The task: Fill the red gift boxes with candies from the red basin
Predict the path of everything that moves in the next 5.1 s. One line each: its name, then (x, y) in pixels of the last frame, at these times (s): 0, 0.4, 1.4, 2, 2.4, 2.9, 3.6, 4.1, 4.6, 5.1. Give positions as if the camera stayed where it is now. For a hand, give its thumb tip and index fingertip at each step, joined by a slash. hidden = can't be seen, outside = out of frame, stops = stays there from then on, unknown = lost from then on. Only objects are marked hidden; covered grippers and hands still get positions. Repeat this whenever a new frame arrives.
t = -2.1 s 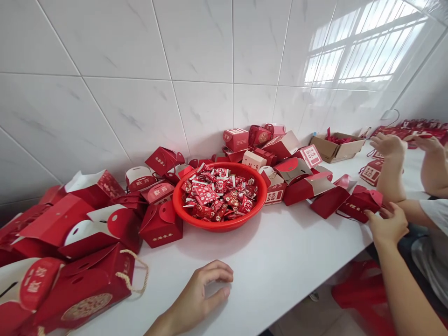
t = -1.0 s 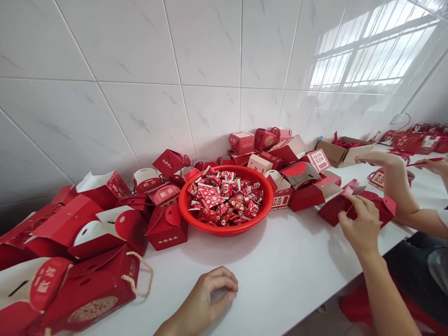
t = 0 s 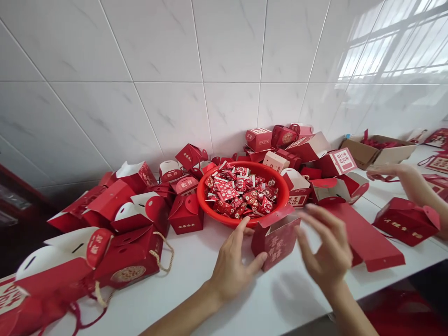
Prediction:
small red gift box with floral print: (275, 240) (277, 240) (260, 247) (257, 248) (252, 251) (250, 247) (206, 251) (210, 268) (202, 250) (208, 248)
large red gift box with slot handle: (361, 235) (345, 231) (327, 201) stops
left hand: (261, 253)/(249, 218) (267, 256)/(253, 217) (244, 254)/(237, 219) (237, 246)/(230, 215) (233, 235)/(246, 247) (241, 242)/(250, 232) (197, 226)/(205, 232) (175, 262)/(195, 266) (183, 239)/(197, 236) (203, 230)/(216, 229)
right hand: (301, 227)/(300, 216) (343, 236)/(373, 227) (318, 170)/(328, 169) (303, 200)/(301, 199) (248, 233)/(244, 240) (259, 248)/(248, 261) (225, 262)/(215, 265) (232, 278)/(214, 293) (216, 265)/(206, 246) (271, 206)/(263, 205)

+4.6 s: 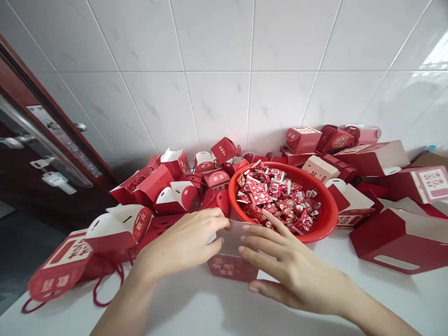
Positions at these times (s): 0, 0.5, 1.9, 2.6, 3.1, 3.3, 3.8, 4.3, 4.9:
bunch of red and white candy packets: hidden hidden (264, 192) (265, 192) (262, 191) (259, 187) (254, 186) (253, 186) (258, 194)
left hand: (215, 237)/(228, 236) (238, 234)/(251, 235) (266, 202)/(267, 188) (270, 196)/(272, 189) (269, 199)/(270, 188) (265, 188)/(262, 181) (254, 182)/(251, 177) (250, 181)/(245, 176) (263, 188)/(262, 182)
right hand: (252, 281)/(240, 253) (312, 221)/(302, 217) (272, 193)/(280, 205) (273, 195)/(284, 205) (272, 192)/(277, 200) (276, 186)/(274, 191) (278, 194)/(273, 187) (271, 212)/(255, 204) (273, 193)/(270, 177)

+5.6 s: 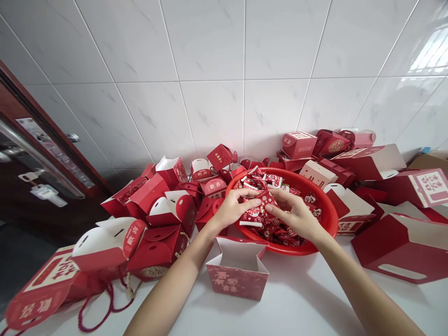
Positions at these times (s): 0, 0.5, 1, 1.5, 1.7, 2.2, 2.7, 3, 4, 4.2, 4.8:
bunch of red and white candy packets: (255, 209) (256, 212) (256, 209) (247, 190) (247, 190) (247, 191) (248, 191) (247, 191) (248, 193) stops
left hand: (262, 201)/(262, 200) (267, 206)/(261, 209) (264, 199)/(263, 203) (244, 180)/(242, 185) (245, 180)/(242, 185) (245, 180)/(241, 183) (246, 181)/(242, 185) (246, 181)/(243, 184) (245, 181)/(243, 186) stops
right hand: (266, 204)/(262, 197) (270, 204)/(262, 195) (268, 201)/(264, 200) (276, 195)/(272, 194) (267, 212)/(259, 215) (268, 207)/(260, 206) (263, 223)/(255, 213) (270, 203)/(263, 204) (282, 194)/(282, 186) (279, 192)/(279, 191) (274, 198)/(275, 192)

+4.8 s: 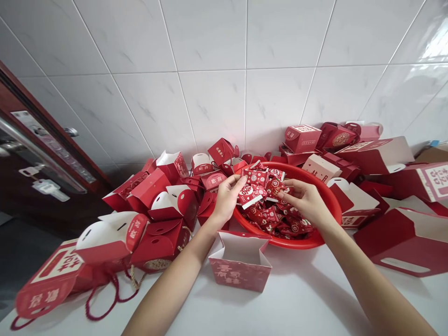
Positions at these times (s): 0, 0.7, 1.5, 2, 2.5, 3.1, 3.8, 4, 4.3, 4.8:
bunch of red and white candy packets: (251, 189) (254, 196) (254, 201) (253, 202) (256, 201) (261, 206) (262, 209) (260, 210) (257, 208) (255, 224)
left hand: (249, 177)/(246, 182) (255, 183)/(251, 186) (258, 186)/(255, 191) (260, 188)/(255, 193) (260, 184)/(258, 185) (260, 189)/(261, 185) (263, 187)/(259, 198) (262, 188)/(261, 198) (261, 187)/(255, 200) (258, 197)/(256, 205)
right hand: (276, 192)/(277, 187) (274, 193)/(276, 190) (281, 185)/(288, 196) (278, 186)/(283, 194) (276, 187)/(279, 182) (277, 184)/(276, 184) (273, 187)/(275, 188) (271, 190)/(276, 190) (273, 193)/(271, 190) (277, 210)/(267, 197)

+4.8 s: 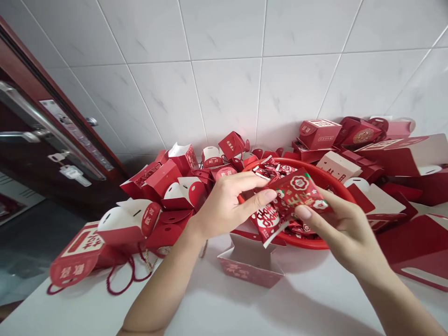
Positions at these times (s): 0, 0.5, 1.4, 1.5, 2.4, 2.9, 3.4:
small red gift box with floral print: (251, 262) (251, 262) (251, 262) (251, 262) (251, 262) (256, 264) (261, 266)
bunch of red and white candy packets: (268, 220) (254, 246) (258, 249) (258, 247) (255, 256) (255, 262) (256, 268)
red candy packet with gold and green print: (298, 193) (296, 210) (280, 214) (281, 213) (280, 213) (285, 224) (285, 213)
left hand: (273, 193)/(270, 201) (253, 230)/(256, 227) (255, 230)/(243, 248) (252, 226)/(244, 246) (236, 242)/(232, 261) unknown
right hand: (293, 207)/(282, 193) (300, 226)/(283, 196) (279, 221)/(279, 230) (281, 220)/(284, 229) (280, 219)/(278, 220) (285, 236)/(279, 222) (286, 225)/(277, 208)

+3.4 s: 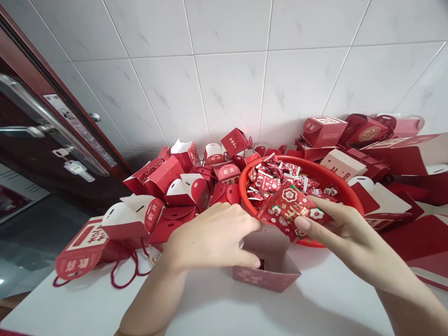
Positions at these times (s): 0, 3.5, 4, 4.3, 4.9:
small red gift box with floral print: (267, 262) (285, 265) (277, 273) stops
red candy packet with gold and green print: (290, 210) (307, 291) (309, 286) (304, 277) (287, 249)
left hand: (255, 261)/(245, 249) (260, 281)/(257, 288) (270, 277)/(272, 280) (259, 264)/(264, 276) (277, 252)/(278, 259)
right hand: (292, 222)/(281, 205) (317, 303)/(297, 299) (320, 293)/(304, 295) (312, 283)/(299, 278) (289, 256)/(281, 249)

